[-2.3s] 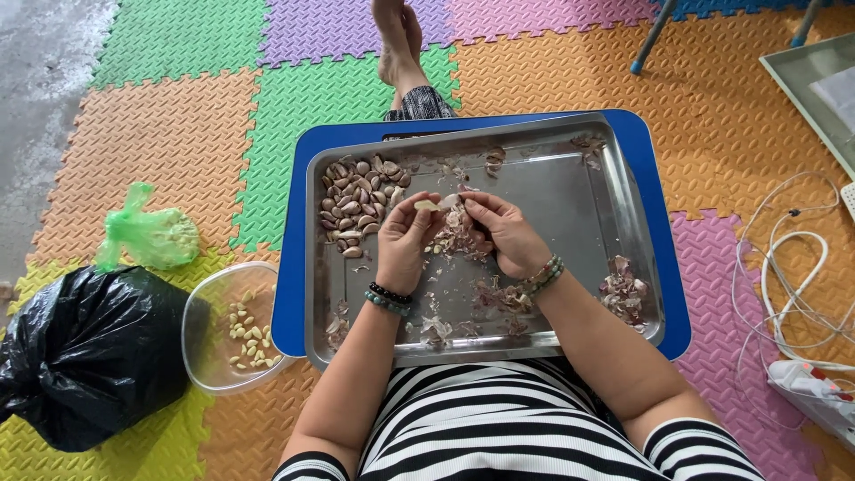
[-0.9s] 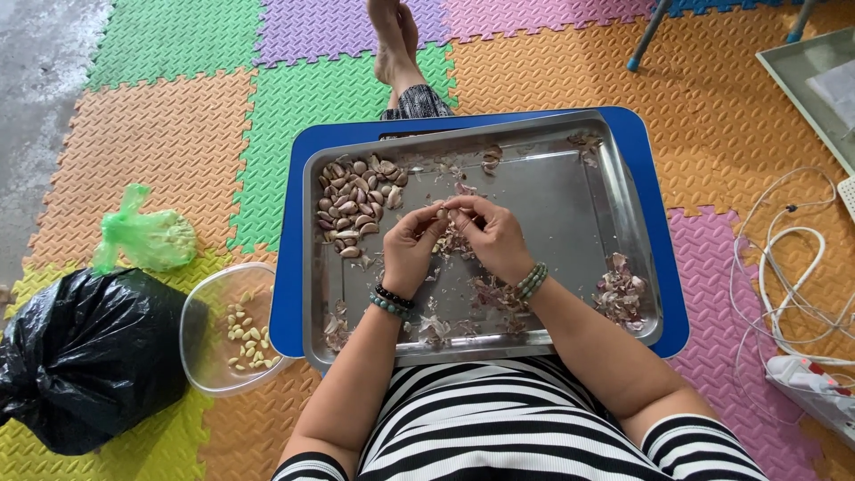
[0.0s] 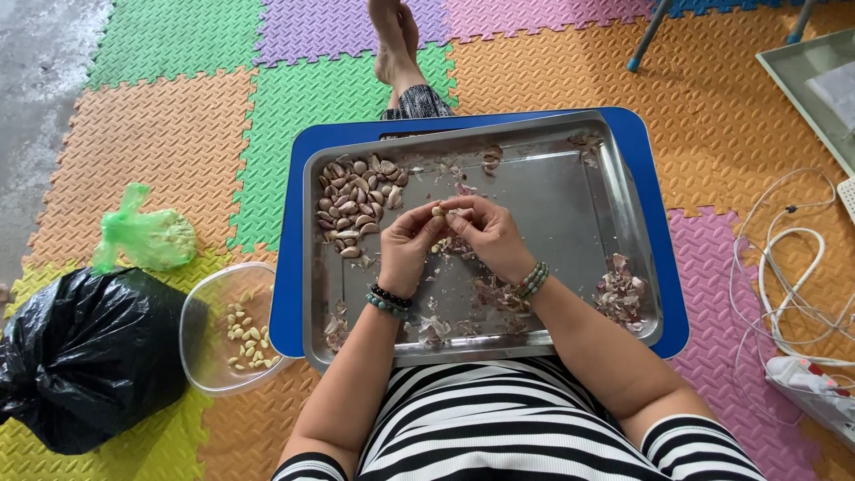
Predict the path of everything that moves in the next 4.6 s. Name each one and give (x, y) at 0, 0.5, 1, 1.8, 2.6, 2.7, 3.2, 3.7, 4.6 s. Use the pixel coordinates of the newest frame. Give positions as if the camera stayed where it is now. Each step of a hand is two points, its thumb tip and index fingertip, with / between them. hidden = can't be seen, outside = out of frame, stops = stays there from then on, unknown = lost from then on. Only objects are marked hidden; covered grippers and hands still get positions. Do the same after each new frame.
right hand: (448, 216)/(441, 204) (459, 200)/(453, 196) (454, 206)/(445, 198) (451, 216)/(439, 206) (453, 210)/(444, 202) (453, 212)/(445, 207) (459, 204)/(450, 198) (446, 215)/(438, 206) (451, 210)/(443, 197)

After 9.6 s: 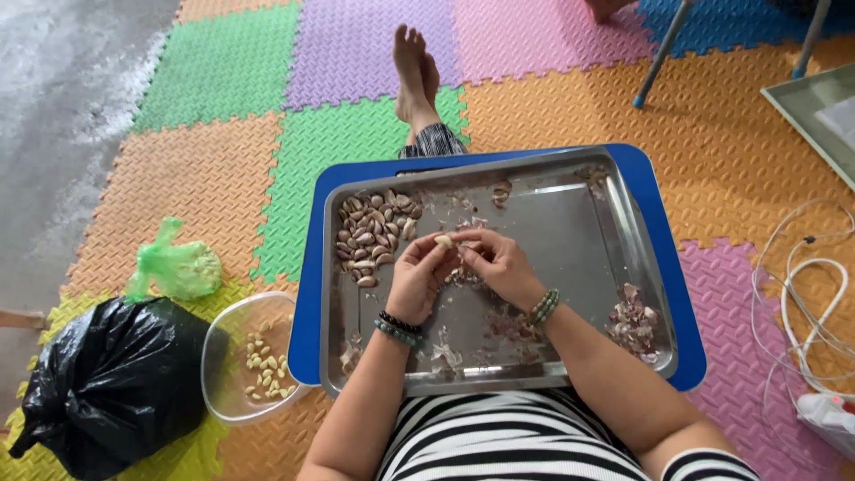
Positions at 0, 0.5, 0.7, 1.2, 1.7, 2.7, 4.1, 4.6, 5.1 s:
right hand: (462, 251)/(452, 238) (465, 248)/(455, 241) (461, 249)/(452, 241) (475, 236)/(465, 230) (462, 247)/(453, 236) (467, 241)/(456, 232) (462, 246)/(458, 240) (465, 242)/(459, 239) (455, 263)/(451, 256)

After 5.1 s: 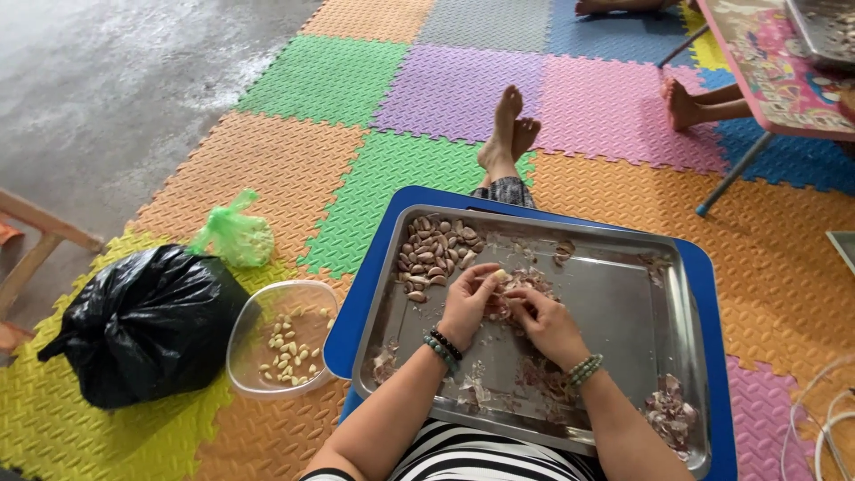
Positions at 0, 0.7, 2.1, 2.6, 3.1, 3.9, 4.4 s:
left hand: (497, 275)/(498, 269) (409, 232)/(424, 237) (491, 278)/(504, 274) (477, 292)/(481, 271) (455, 281)/(438, 271) (466, 268)/(452, 263) (489, 277)/(493, 270)

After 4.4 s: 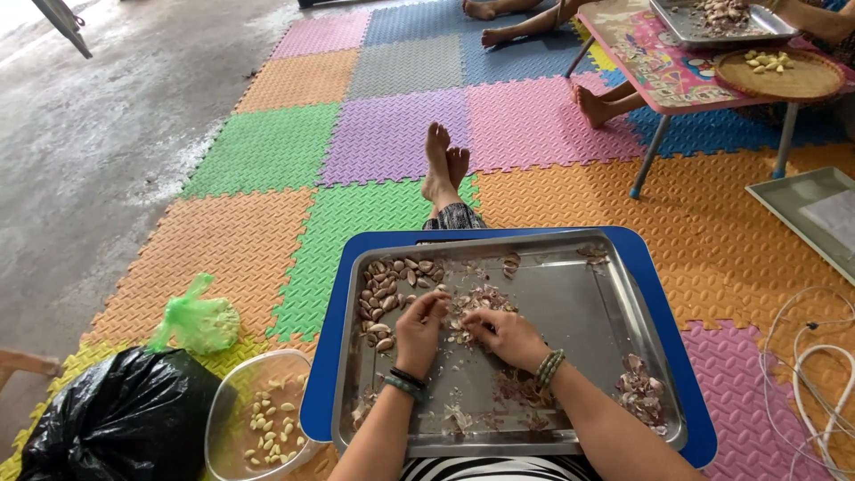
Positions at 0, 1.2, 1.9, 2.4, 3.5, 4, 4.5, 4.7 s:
garlic clove: (441, 290) (458, 306) (460, 309) (452, 301) stops
left hand: (442, 303)/(445, 295) (464, 313)/(455, 303) (467, 316)/(457, 313) (449, 306)/(451, 296) (452, 309)/(453, 303) (458, 310)/(455, 305) (458, 309)/(455, 301) (457, 308)/(455, 298)
right hand: (472, 327)/(463, 324) (470, 307)/(462, 299) (471, 310)/(464, 304) (482, 301)/(472, 296) (470, 312)/(463, 297) (474, 309)/(462, 301) (483, 297)/(473, 292) (474, 309)/(467, 294)

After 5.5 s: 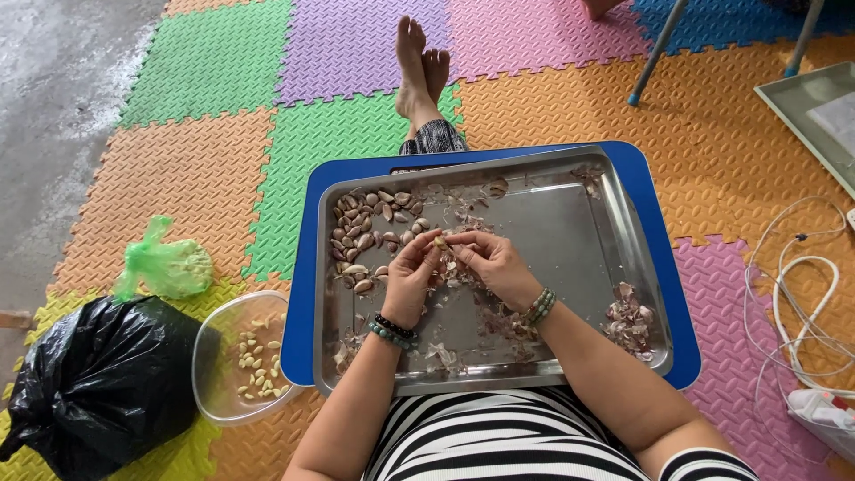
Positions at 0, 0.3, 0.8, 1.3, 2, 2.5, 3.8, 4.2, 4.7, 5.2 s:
right hand: (455, 245)/(445, 237) (460, 244)/(452, 239) (451, 247)/(441, 241) (469, 235)/(460, 229) (450, 252)/(440, 238) stops

